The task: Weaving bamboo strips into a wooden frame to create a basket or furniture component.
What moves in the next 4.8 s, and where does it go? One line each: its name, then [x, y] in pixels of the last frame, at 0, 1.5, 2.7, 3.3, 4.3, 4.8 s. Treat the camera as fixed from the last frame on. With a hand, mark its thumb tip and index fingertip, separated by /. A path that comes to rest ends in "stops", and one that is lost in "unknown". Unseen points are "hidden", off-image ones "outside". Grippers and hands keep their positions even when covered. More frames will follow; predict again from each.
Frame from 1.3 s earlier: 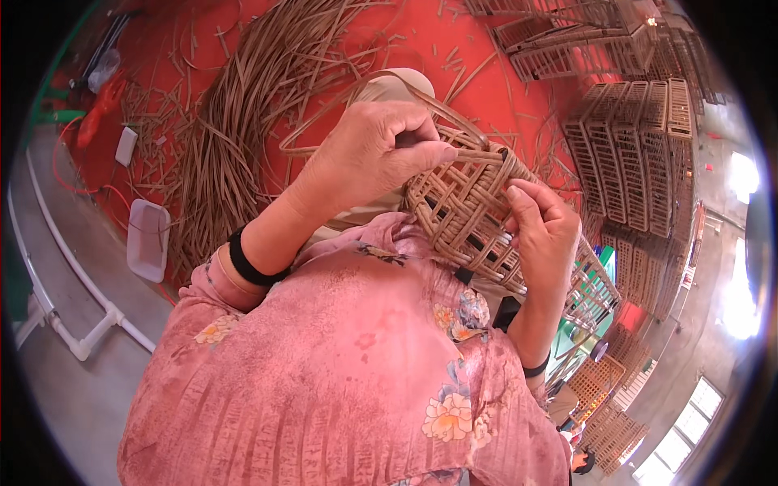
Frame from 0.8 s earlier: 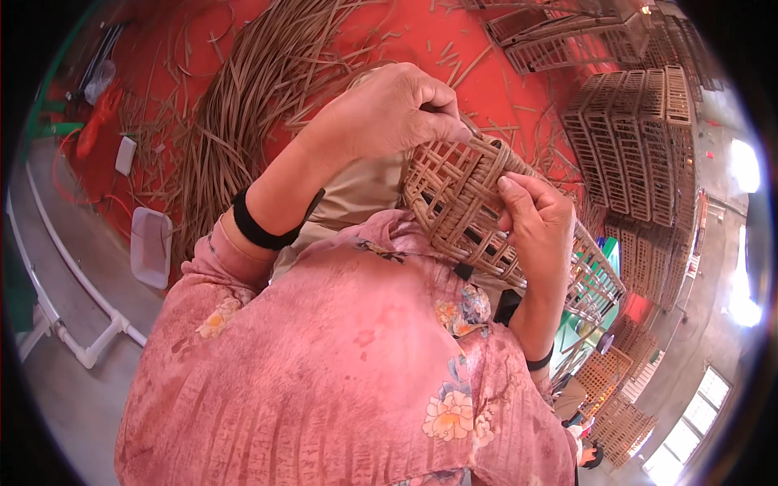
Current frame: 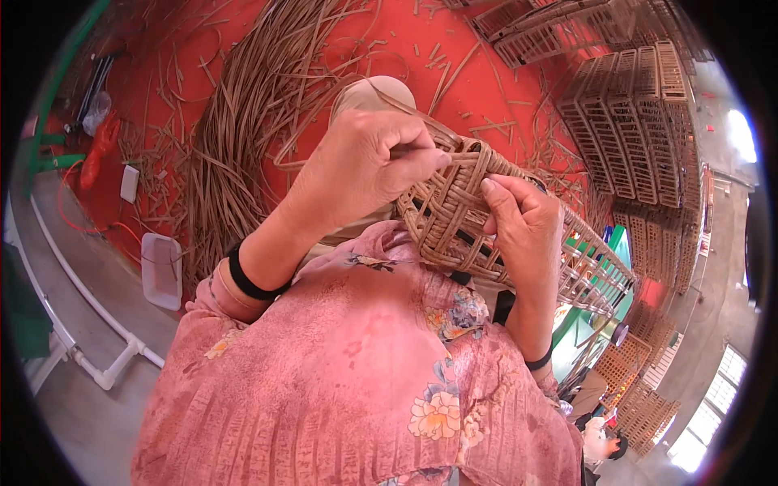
rectangular woven basket: [486, 219] [513, 229] [545, 246] [535, 251] [515, 239] [518, 242]
pair of long tan weaving strips: [459, 157] [528, 179] [430, 128] [542, 205] [511, 198] [473, 185]
left hand: [434, 158]/[419, 156] [522, 129]/[506, 114] [528, 185]/[534, 167] [529, 206]/[518, 205] [515, 137]/[510, 130] [424, 184]/[406, 168]
right hand: [490, 184]/[484, 187] [568, 203]/[563, 216] [583, 232]/[578, 237] [550, 230]/[542, 229] [597, 260]/[588, 259] [579, 259]/[581, 257]

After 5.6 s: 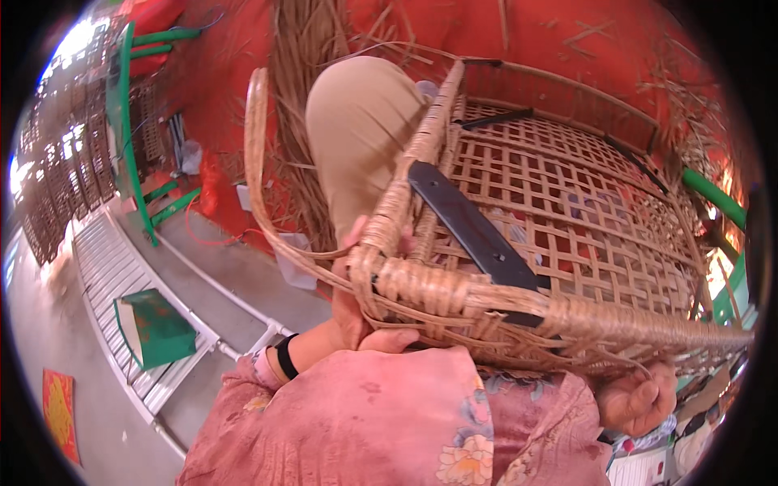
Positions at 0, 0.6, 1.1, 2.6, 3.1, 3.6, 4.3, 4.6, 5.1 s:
rectangular woven basket: [535, 237] [530, 259] [647, 159] [565, 265] [583, 221] [573, 180] [617, 225] [610, 205] [611, 198]
pair of long tan weaving strips: [438, 322] [444, 272] [521, 19] [598, 146] [535, 106] [555, 90] [687, 189] [624, 143] [641, 161]
left hand: [386, 312]/[358, 225] [403, 323]/[368, 198] [419, 93]/[405, 23] [298, 9]/outside [493, 111]/[480, 91] [514, 73]/[499, 49] [654, 177]/[642, 157] [594, 127]/[580, 106] [617, 144]/[611, 122]
right hand: [647, 395]/[659, 375] [673, 377]/[679, 361] unknown

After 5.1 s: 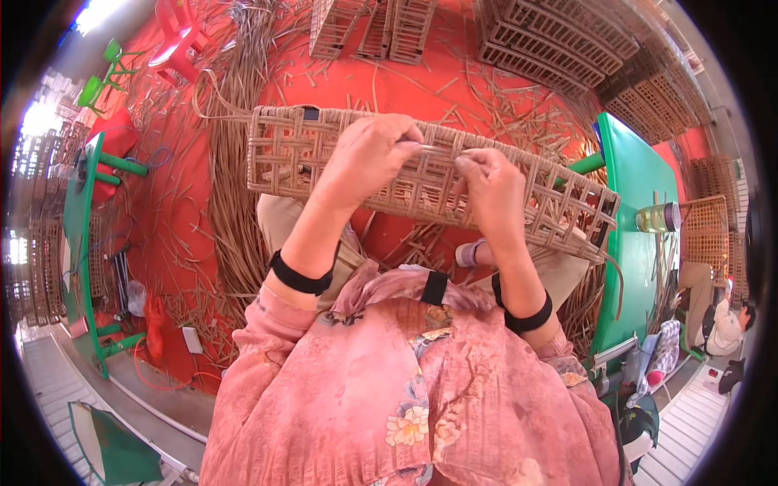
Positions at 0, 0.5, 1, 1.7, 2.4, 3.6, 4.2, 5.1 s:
rectangular woven basket: [435, 176] [464, 190] [393, 163] [398, 163] [427, 166] [412, 157] [411, 161] [405, 175]
pair of long tan weaving strips: [438, 149] [525, 170] [491, 175] [499, 171] [534, 181] [545, 172] [560, 182] [318, 137]
left hand: [417, 147]/[413, 142] [491, 153]/[495, 141] [467, 174]/[458, 176] [482, 165]/[468, 166] [523, 158]/[523, 150] [540, 178]/[538, 168] [545, 190]/[547, 177] [282, 135]/[281, 123]
right hand: [461, 164]/[462, 165] [566, 190]/[565, 192] [516, 179]/[517, 189] [513, 178]/[508, 185] [577, 201]/[576, 209] [552, 182]/[549, 186] [573, 187]/[567, 194] [591, 210]/[588, 211]

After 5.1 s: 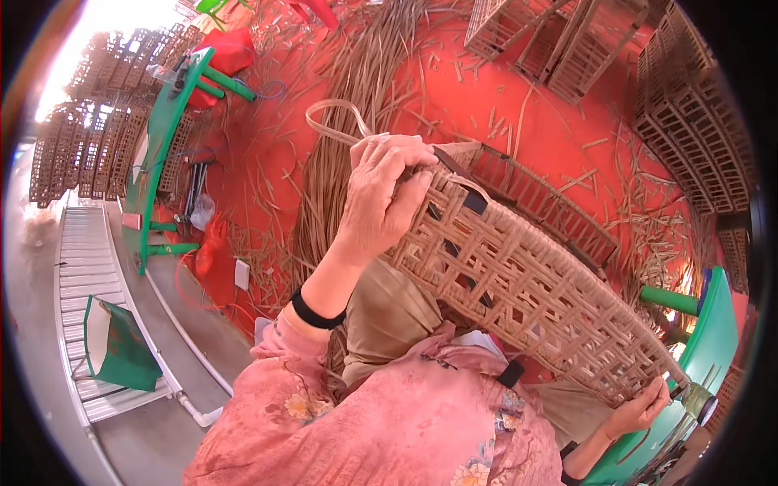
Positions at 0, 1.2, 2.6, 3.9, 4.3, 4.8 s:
pair of long tan weaving strips: [462, 182] [297, 154] [303, 126] [346, 134] [357, 121] [360, 94]
left hand: [424, 177]/[428, 162] [450, 214]/[459, 204] [450, 166]/[460, 158] [452, 199]/[464, 178] [392, 212]/[376, 191] [383, 164]/[388, 151]
right hand: [659, 381]/[657, 377] [672, 381]/[674, 376] [664, 374]/[666, 369] [658, 369]/[657, 368] [662, 367]/[661, 365] [641, 371]/[637, 370]

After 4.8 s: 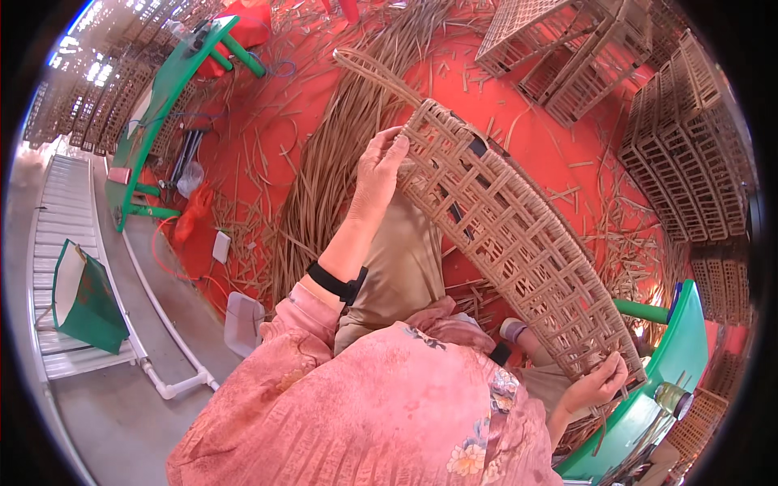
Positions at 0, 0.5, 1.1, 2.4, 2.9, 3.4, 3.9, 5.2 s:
rectangular woven basket: [525, 243] [535, 250] [538, 254] [536, 246] [538, 245] [536, 241] [537, 242] [547, 261]
left hand: [402, 137]/[405, 130] [402, 137]/[401, 130] [405, 139]/[403, 131] [436, 154]/[403, 121] [446, 143]/[413, 108] [443, 139]/[415, 110] [439, 134]/[418, 113] [450, 123]/[450, 99]

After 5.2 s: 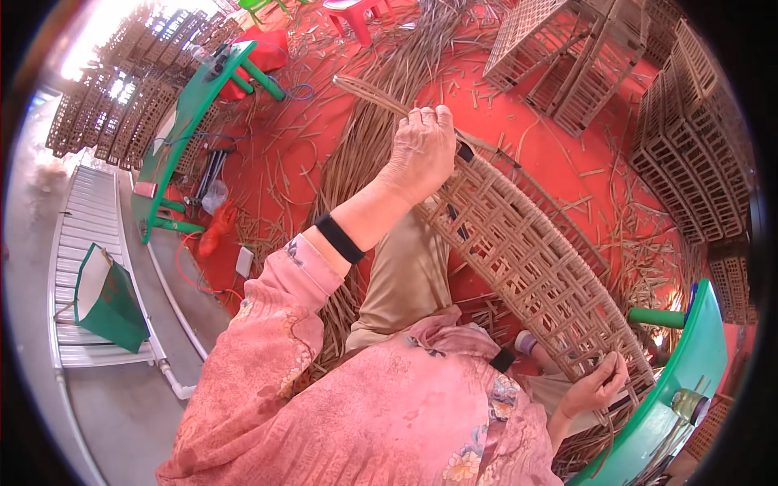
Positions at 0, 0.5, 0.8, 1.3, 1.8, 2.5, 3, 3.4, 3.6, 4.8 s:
rectangular woven basket: [541, 261] [539, 262] [530, 243] [533, 230] [540, 226] [540, 226] [544, 226] [542, 228] [542, 224] [551, 284]
pair of long tan weaving strips: [377, 97] [374, 84] [390, 86] [405, 75] [402, 77] [409, 71] [404, 68] [401, 68] [400, 72] [621, 359]
left hand: [441, 134]/[440, 113] [435, 117]/[431, 97] [402, 177]/[391, 144] [411, 191]/[398, 143] [419, 185]/[408, 147] [427, 174]/[403, 133] [425, 162]/[410, 142] [424, 164]/[412, 138] [421, 165]/[413, 137] [585, 268]/[598, 261]
right hand: [613, 357]/[617, 353] [620, 351]/[622, 348] [631, 341]/[633, 339] [645, 337]/[647, 336] [642, 336]/[645, 336] [650, 326]/[652, 325] [651, 327]/[653, 325] [650, 328]/[653, 325] [650, 328]/[652, 326] [639, 392]/[637, 393]

